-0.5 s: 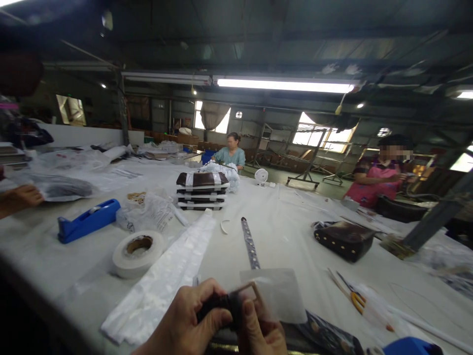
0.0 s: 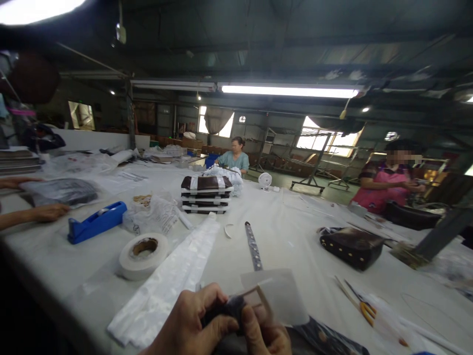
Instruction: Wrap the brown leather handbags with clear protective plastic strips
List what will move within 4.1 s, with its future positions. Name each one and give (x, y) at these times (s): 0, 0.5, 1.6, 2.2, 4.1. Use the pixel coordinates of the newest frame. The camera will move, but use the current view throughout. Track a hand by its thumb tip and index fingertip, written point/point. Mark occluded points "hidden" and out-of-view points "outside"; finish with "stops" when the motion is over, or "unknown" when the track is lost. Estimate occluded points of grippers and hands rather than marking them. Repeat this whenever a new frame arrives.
brown leather handbag with gold zipper and studded strap: (294, 345) outside outside outside (293, 344)
clear plastic sleeve: (262, 285) (247, 272) (248, 263) (244, 263) (220, 253)
left hand: (235, 317)/(226, 321) (224, 292)/(221, 294) (235, 295)/(222, 291) (236, 295)/(221, 293) (216, 278)/(206, 279)

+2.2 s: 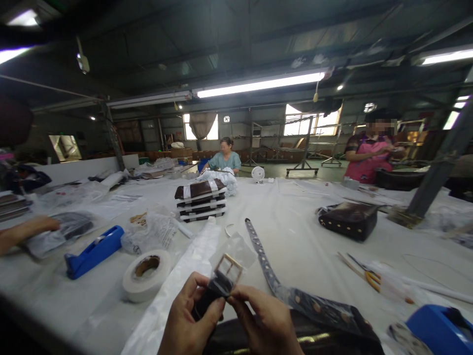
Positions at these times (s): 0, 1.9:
brown leather handbag with gold zipper and studded strap: (302, 335) (286, 326)
clear plastic sleeve: (234, 259) (210, 255)
left hand: (227, 291)/(216, 293) (207, 280)/(200, 283)
right hand: (234, 300)/(226, 302) (215, 306)/(211, 313)

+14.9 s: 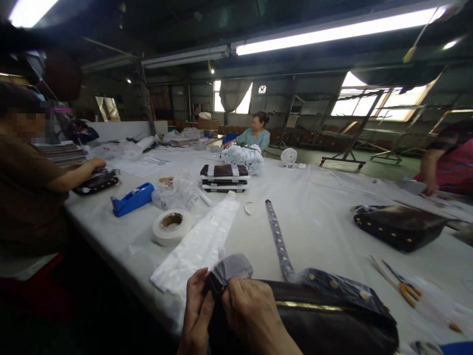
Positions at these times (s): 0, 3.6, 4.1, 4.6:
brown leather handbag with gold zipper and studded strap: (307, 320) hidden hidden (292, 345)

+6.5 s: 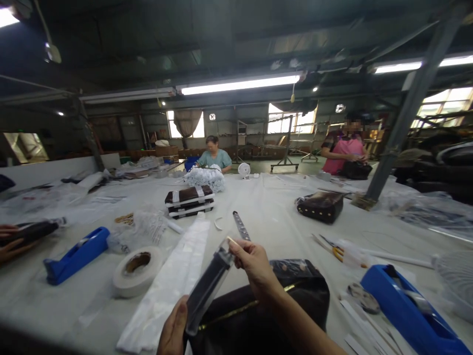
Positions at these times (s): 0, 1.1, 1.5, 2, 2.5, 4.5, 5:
brown leather handbag with gold zipper and studded strap: (255, 320) (251, 323) (247, 333) (280, 328) (262, 302) (291, 310) (320, 335)
clear plastic sleeve: (209, 284) (187, 256) (202, 262) (227, 272) stops
left hand: (186, 303)/(187, 299) (184, 272)/(183, 276) unknown
right hand: (229, 239)/(227, 249) (286, 252)/(285, 268) (308, 255)/(301, 286) (291, 264)/(295, 277) (344, 279)/(326, 296) (283, 166)/(279, 194) (339, 256)/(358, 286)

